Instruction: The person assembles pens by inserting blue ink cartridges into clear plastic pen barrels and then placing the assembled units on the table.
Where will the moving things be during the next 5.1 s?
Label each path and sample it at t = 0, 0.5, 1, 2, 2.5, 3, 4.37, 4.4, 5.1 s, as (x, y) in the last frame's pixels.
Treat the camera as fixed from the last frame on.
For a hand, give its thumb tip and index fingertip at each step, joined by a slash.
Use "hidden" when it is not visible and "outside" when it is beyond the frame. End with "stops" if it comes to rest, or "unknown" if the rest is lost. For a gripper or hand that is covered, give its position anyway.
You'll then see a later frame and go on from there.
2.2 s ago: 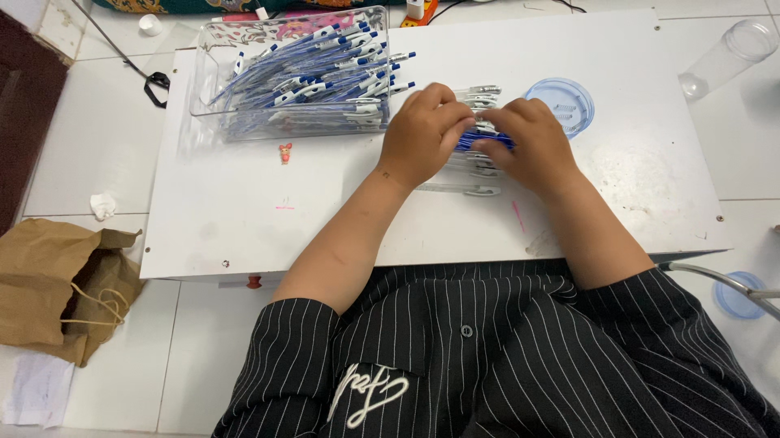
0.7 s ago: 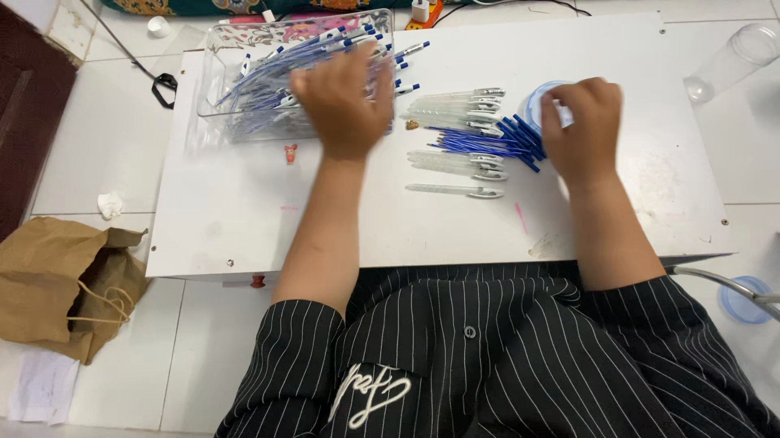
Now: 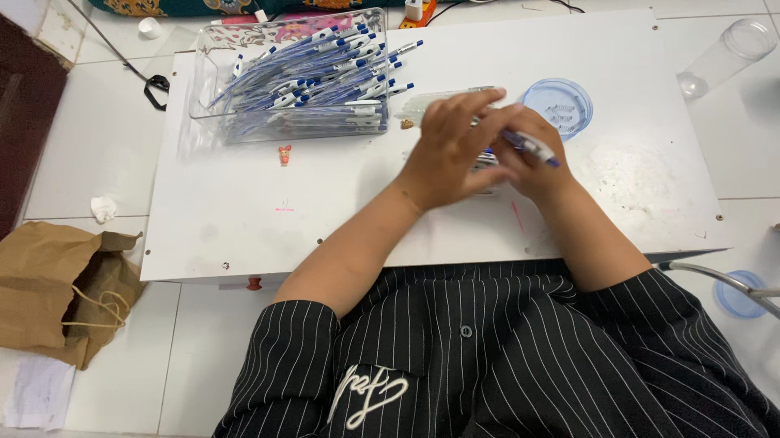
clear pen barrel with white clip: (512, 137) (500, 139) (472, 110) (473, 119) (458, 109) (469, 120) (461, 152) (461, 158) (450, 185)
thin blue ink refill: hidden hidden hidden hidden hidden hidden (521, 107) (521, 107) (478, 130)
left hand: (523, 186)/(520, 107) (501, 150)/(514, 131) (468, 116)/(472, 104) (466, 122)/(471, 115) (456, 118)/(456, 108) (455, 111)/(473, 118) (459, 154)/(464, 146) (461, 162)/(466, 153) (457, 132)/(460, 128)
right hand: (483, 137)/(483, 128) (487, 140)/(483, 133) (517, 105)/(513, 101) (540, 94)/(526, 132) (546, 108)/(549, 126) (515, 108)/(493, 121) (531, 117)/(525, 106) (531, 118)/(524, 107) (501, 136)/(492, 126)

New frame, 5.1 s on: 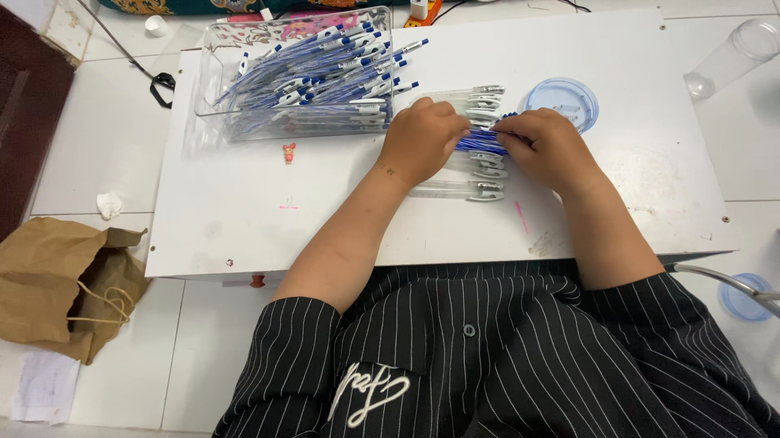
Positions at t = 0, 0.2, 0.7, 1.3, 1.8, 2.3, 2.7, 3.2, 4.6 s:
clear pen barrel with white clip: hidden hidden hidden hidden hidden hidden (331, 73) (337, 34) (465, 94)
left hand: (462, 132)/(465, 128) (450, 111)/(447, 115) (485, 132)/(473, 133) (373, 63)/(371, 80) (352, 54)/(343, 101) (344, 72)/(339, 83) (339, 77)/(337, 93) (299, 37)/(315, 65) (434, 85)/(421, 115)
right hand: (506, 136)/(497, 126) (505, 132)/(501, 126) (491, 132)/(495, 136) (566, 111)/(566, 101) (502, 96)/(511, 99) (534, 85)/(536, 92) (545, 87)/(545, 90) (538, 70)/(534, 81) (586, 61)/(566, 89)

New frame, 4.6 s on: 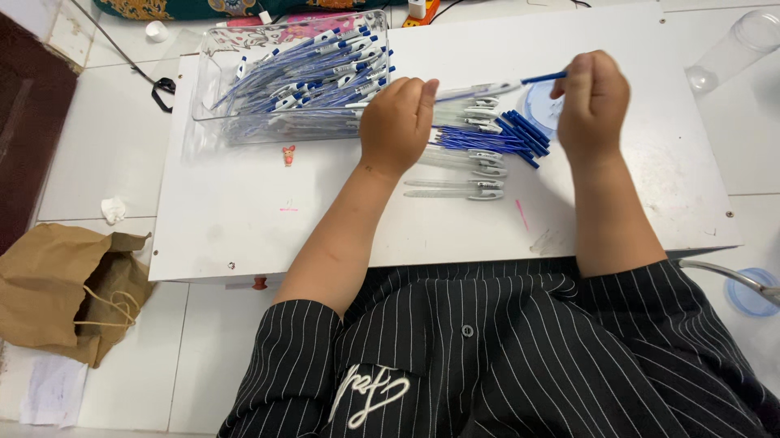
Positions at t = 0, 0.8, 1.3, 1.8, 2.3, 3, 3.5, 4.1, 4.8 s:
clear pen barrel with white clip: (463, 94) (452, 111) (467, 112) (449, 91) (448, 87) (457, 127) (459, 165) (446, 181) (446, 181)
thin blue ink refill: hidden hidden hidden (512, 104) (540, 98) (571, 83) (525, 112) hidden hidden
dark blue pen plunger: (545, 78) (516, 116) hidden hidden hidden hidden hidden hidden hidden
left hand: (431, 85)/(419, 115) (433, 86)/(411, 114) (466, 110)/(448, 107) (424, 83)/(417, 87) (409, 75)/(406, 82) (457, 112)/(439, 116) (451, 148)/(433, 150) (383, 70)/(369, 70) (374, 61)/(353, 92)
right hand: (585, 58)/(565, 86) (517, 121)/(534, 127) (517, 92)/(500, 111) (517, 103)/(513, 116) (526, 105)/(532, 113) (561, 89)/(578, 112) (517, 117)/(519, 103) (501, 118)/(510, 121) (505, 117)/(516, 123)

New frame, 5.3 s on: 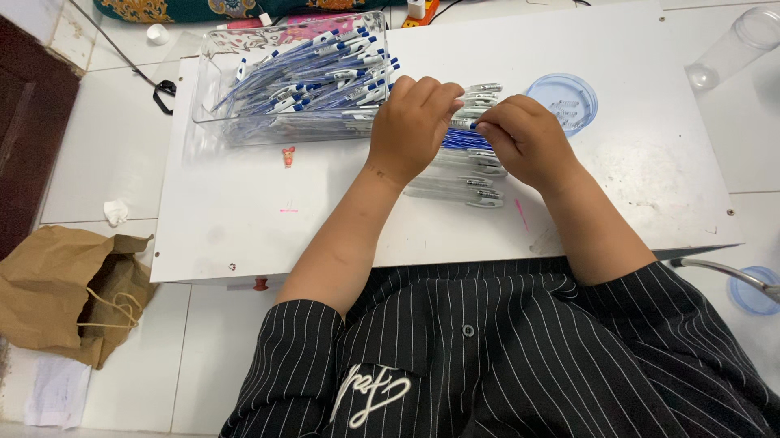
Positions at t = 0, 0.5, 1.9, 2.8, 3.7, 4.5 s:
clear pen barrel with white clip: (451, 122) (460, 117) (452, 106) (451, 103) (433, 85) (454, 158)
thin blue ink refill: hidden hidden hidden hidden (499, 113) (514, 104)
left hand: (455, 100)/(457, 99) (456, 121)/(457, 114) (446, 112)/(452, 104) (439, 94)/(460, 103) (416, 79)/(435, 82) (461, 165)/(460, 165)
right hand: (484, 124)/(482, 126) (512, 102)/(508, 114) (546, 123)/(560, 136) (488, 128)/(489, 139) (524, 130)/(519, 124) (533, 121)/(530, 118)

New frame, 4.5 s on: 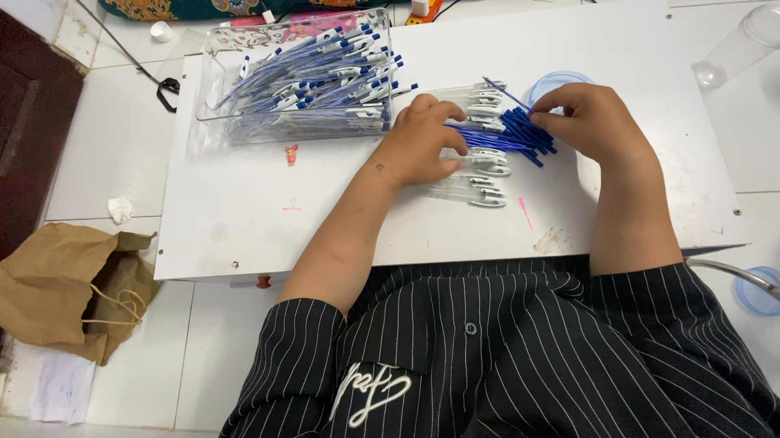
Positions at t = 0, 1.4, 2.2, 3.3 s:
thin blue ink refill: (517, 101) (485, 125) hidden hidden
left hand: (463, 163)/(462, 162) (481, 127)/(477, 127) (378, 66)/(360, 103) (461, 119)/(466, 102)
right hand: (536, 118)/(532, 115) (488, 138)/(486, 127) (555, 98)/(556, 101) (516, 93)/(512, 93)

